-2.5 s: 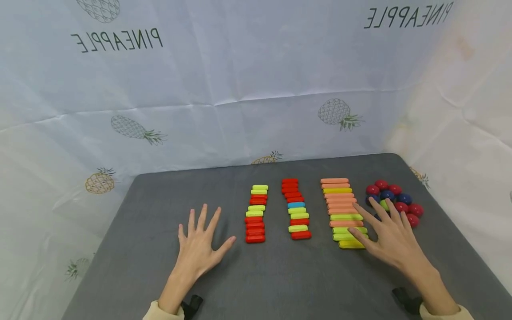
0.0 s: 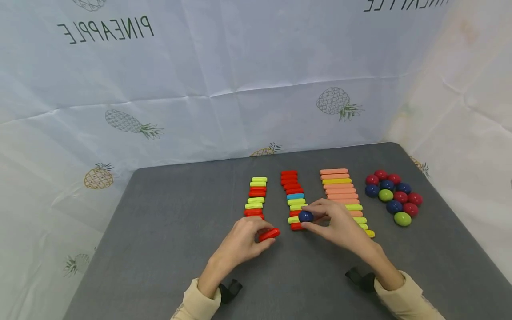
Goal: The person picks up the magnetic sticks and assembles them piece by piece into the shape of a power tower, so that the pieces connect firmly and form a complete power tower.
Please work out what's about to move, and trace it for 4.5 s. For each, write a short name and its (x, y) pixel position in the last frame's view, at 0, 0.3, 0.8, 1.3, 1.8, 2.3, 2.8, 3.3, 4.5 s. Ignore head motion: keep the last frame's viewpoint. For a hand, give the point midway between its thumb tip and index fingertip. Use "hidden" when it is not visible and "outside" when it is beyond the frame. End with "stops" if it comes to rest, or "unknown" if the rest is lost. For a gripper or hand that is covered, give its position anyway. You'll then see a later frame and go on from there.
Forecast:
short red magnetic stick: (270, 235) (273, 234) (271, 241) (272, 246) (273, 253) (273, 245) (270, 243) (273, 240) (261, 239)
dark blue magnetic ball: (306, 217) (292, 224) (283, 233) (279, 238) (268, 235) (258, 244) (256, 245) (258, 246) hidden
green magnetic ball: (402, 219) (402, 219) (402, 219) (402, 219) (400, 215) (401, 218) (400, 217) (318, 216) (267, 225)
left hand: (274, 240) (278, 240) (282, 238) (280, 244) (275, 243) (269, 250) (267, 250) (271, 249) (265, 237)
right hand: (304, 221) (291, 229) (281, 236) (346, 208) (395, 217) (402, 219) (397, 218) (317, 218) (265, 227)

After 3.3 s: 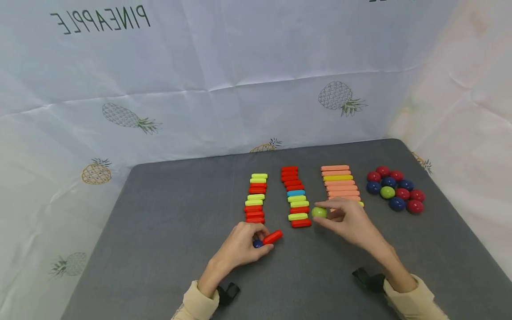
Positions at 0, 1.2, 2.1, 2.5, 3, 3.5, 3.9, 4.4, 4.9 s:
short red magnetic stick: (273, 237) (261, 237) (234, 236) (237, 242) (239, 246) (244, 248) (246, 248) (245, 258) (256, 256)
dark blue magnetic ball: (258, 244) hidden (232, 257) (233, 259) (237, 263) (245, 265) (249, 267) (251, 277) (272, 261)
green magnetic ball: (319, 213) (267, 222) (236, 220) (240, 224) (241, 225) (242, 229) (243, 232) (238, 241) (240, 249)
short red magnetic stick: (255, 220) hidden (255, 221) (259, 227) (254, 234) (257, 235) (259, 237) (255, 244) (252, 239)
left hand: (271, 247) (265, 234) (236, 231) (241, 228) (242, 228) (250, 237) (252, 247) (247, 254) (251, 251)
right hand: (318, 216) (265, 224) (258, 230) (258, 236) (251, 241) (252, 240) (265, 227) (370, 184) (397, 200)

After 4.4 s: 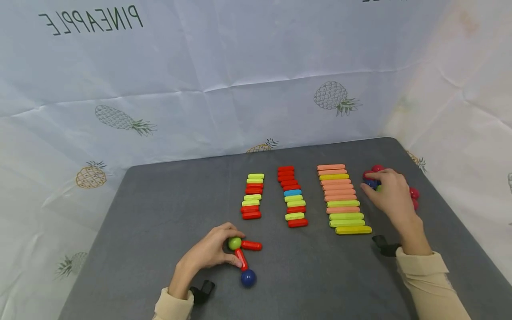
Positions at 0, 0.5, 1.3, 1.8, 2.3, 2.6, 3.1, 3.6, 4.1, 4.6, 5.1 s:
short red magnetic stick: (242, 260) (253, 257) (255, 260) (258, 260) (260, 260) (260, 259) (258, 257) (255, 259) stops
dark blue magnetic ball: (248, 278) (269, 261) (272, 264) (275, 261) (278, 261) (278, 260) (275, 254) (272, 255) stops
green magnetic ball: (234, 243) (236, 251) (240, 256) (242, 260) (243, 260) (244, 260) (240, 263) (237, 264) stops
dark blue magnetic ball: (393, 200) (393, 199) (383, 190) (313, 207) (267, 227) (262, 227) (251, 226) stops
short red magnetic stick: (251, 216) (251, 216) (251, 216) (251, 216) (251, 216) (251, 216) (251, 216) (252, 217) (263, 227) (261, 236) (258, 239)
left hand: (244, 255) (248, 252) (250, 248) (250, 249) (252, 250) (251, 249) (250, 239) (248, 239) stops
right hand: (365, 183) (393, 199) (382, 192) (312, 211) (264, 231) (257, 231) (248, 223) (254, 224) (259, 231) (261, 240) (255, 241)

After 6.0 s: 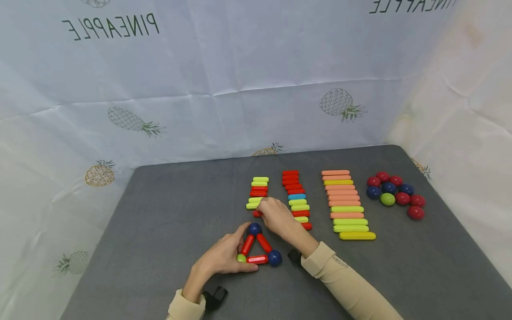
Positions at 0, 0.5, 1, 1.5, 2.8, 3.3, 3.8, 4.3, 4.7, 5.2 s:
short red magnetic stick: (258, 260) (260, 250) (264, 241) (264, 241) (261, 250) (261, 247) (261, 243) (262, 244) (262, 245) (261, 249)
dark blue magnetic ball: (274, 259) (277, 249) (280, 241) (280, 241) (277, 249) (277, 246) (277, 243) stops
green magnetic ball: (242, 259) (244, 249) (248, 241) (247, 241) (245, 248) (245, 246) (246, 243) (246, 244) (247, 245) (244, 256)
short red magnetic stick: (248, 244) (250, 236) (254, 228) (255, 228) (253, 235) (252, 234) (251, 230) (252, 231) (252, 232) (247, 238)
dark blue magnetic ball: (254, 229) (258, 222) (260, 214) hidden (260, 222) (258, 220) (256, 216) (257, 217) (257, 218) (250, 223)
short red magnetic stick: (264, 243) (266, 234) (270, 227) (270, 228) (269, 235) (268, 232) (265, 226) (266, 228) (267, 229) (262, 231)
short red magnetic stick: (258, 213) (270, 211) (260, 199) (259, 206) (258, 215) (257, 213) (254, 209) (254, 210) (254, 211) (248, 217)
short lime magnetic stick: (254, 206) (254, 206) (254, 206) (254, 206) (266, 211) (268, 205) (273, 226) (277, 234) stops
left hand: (254, 248) (257, 238) (261, 232) (261, 231) (259, 236) (259, 234) (258, 230) (258, 231) (258, 231) (249, 236)
right hand: (261, 217) (266, 215) (256, 202) (256, 210) (267, 218) (264, 209) (270, 231) (274, 242) (275, 245) (271, 245)

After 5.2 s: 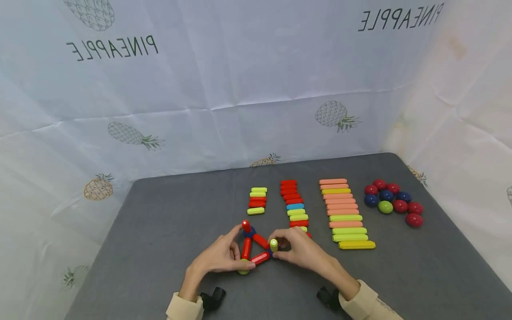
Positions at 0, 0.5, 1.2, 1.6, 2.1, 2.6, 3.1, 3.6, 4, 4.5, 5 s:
short red magnetic stick: (260, 260) (257, 263) (248, 265) (252, 257) stops
dark blue magnetic ball: (274, 252) (269, 251) (257, 237) (255, 229) stops
green magnetic ball: (243, 268) (244, 277) (264, 270) (268, 258) stops
short red magnetic stick: (246, 249) (240, 257) (245, 248) (246, 241) stops
dark blue magnetic ball: (249, 233) (238, 241) (232, 256) (235, 253) stops
short red magnetic stick: (261, 241) (253, 245) (261, 252) (262, 243) stops
short red magnetic stick: (246, 227) (235, 236) (228, 255) (232, 248) stops
short lime magnetic stick: (274, 244) (267, 243) (254, 229) (253, 220) stops
short lime magnetic stick: (256, 211) (256, 211) (261, 218) (265, 214) (269, 243) stops
green magnetic ball: (386, 207) (386, 207) (386, 207) (386, 207) (386, 207) (386, 207) (386, 207) (385, 207) (385, 206) (387, 209) (352, 192)
left hand: (248, 246) (240, 252) (235, 264) (241, 258) stops
right hand: (270, 255) (266, 238) (259, 220) (260, 221) (264, 248) (265, 255) (266, 254) (352, 198) (383, 203) (385, 209) (350, 193)

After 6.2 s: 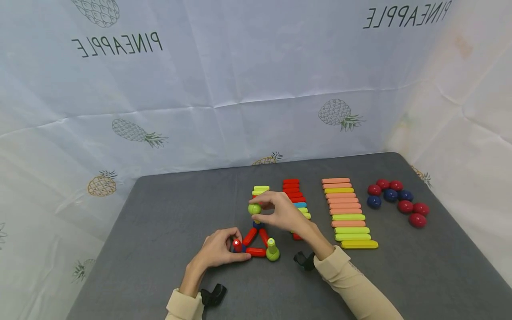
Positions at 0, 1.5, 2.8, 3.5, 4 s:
red magnetic ball: (418, 220) hidden (363, 203) (270, 232) (271, 238)
right hand: (250, 213) (376, 203) (360, 205) (264, 238) (265, 245)

